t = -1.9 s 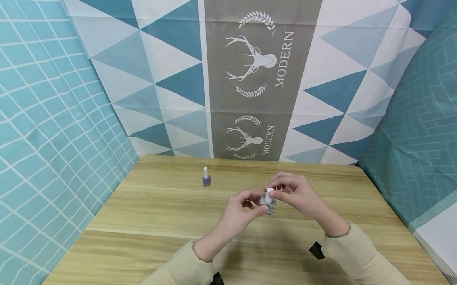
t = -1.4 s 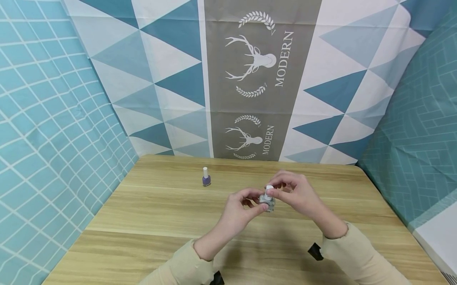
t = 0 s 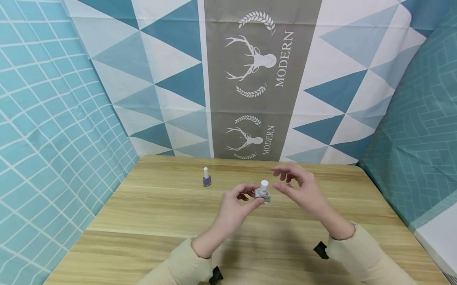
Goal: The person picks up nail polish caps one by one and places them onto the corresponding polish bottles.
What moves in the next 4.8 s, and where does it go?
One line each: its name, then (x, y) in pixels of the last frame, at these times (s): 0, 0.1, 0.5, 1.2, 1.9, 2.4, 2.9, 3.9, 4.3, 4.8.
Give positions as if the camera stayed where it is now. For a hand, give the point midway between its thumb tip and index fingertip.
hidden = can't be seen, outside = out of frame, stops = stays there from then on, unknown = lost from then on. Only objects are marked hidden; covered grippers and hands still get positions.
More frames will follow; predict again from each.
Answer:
clear nail polish bottle with white cap: (263, 193) (261, 192) (248, 186) (219, 181) (202, 181) (196, 178) (194, 180) (195, 187) stops
left hand: (259, 195) (258, 194) (244, 187) (215, 182) (196, 182) (190, 180) (188, 181) (188, 188) stops
right hand: (270, 179) (273, 176) (294, 169) (307, 173) (309, 180) (307, 187) (303, 194) (302, 199) stops

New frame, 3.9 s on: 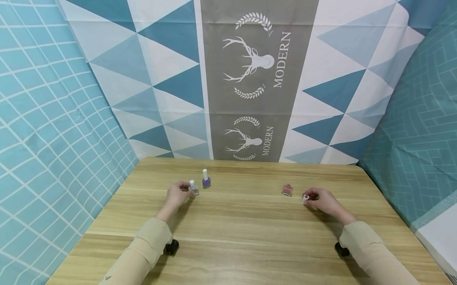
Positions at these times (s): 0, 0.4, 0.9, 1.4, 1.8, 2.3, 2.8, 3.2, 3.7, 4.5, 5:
left hand: (187, 190) (187, 191) (186, 191) (187, 192) (201, 191) (224, 187) (247, 185) (260, 185) (272, 182) (280, 182) (279, 186)

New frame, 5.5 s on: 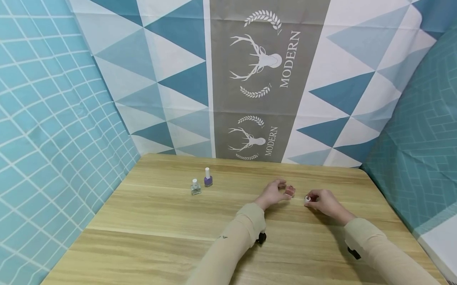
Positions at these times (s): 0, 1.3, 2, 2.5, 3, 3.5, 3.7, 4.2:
pink nail polish bottle: (290, 192) (289, 192) (287, 192) (280, 190) (271, 186) (264, 184) (261, 184) (254, 184)
white cap with pink polish brush: (307, 201) (307, 200) (310, 197) (313, 186) (316, 176) (318, 167) (317, 166) (313, 163)
left hand: (286, 190) (286, 193) (283, 194) (277, 192) (269, 188) (261, 185) (258, 184) (249, 184)
right hand: (304, 203) (304, 204) (307, 201) (310, 191) (312, 182) (313, 172) (313, 172) (309, 171)

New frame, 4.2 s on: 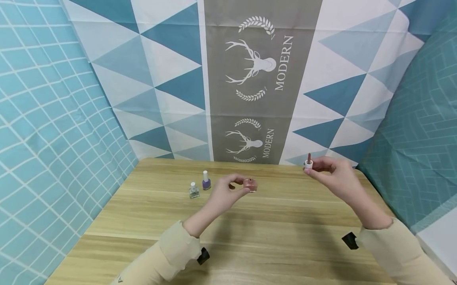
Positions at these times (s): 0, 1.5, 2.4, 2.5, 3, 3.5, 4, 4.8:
pink nail polish bottle: (251, 185) (257, 203) (260, 204) stops
white cap with pink polish brush: (308, 164) (283, 191) (279, 191) (279, 191) (279, 192) (277, 193) (276, 194) (274, 197)
left hand: (246, 185) (252, 205) (255, 205) (256, 205) (257, 205) stops
right hand: (304, 171) (281, 195) (277, 194) (277, 194) (276, 194) (274, 196) (272, 196) (270, 200)

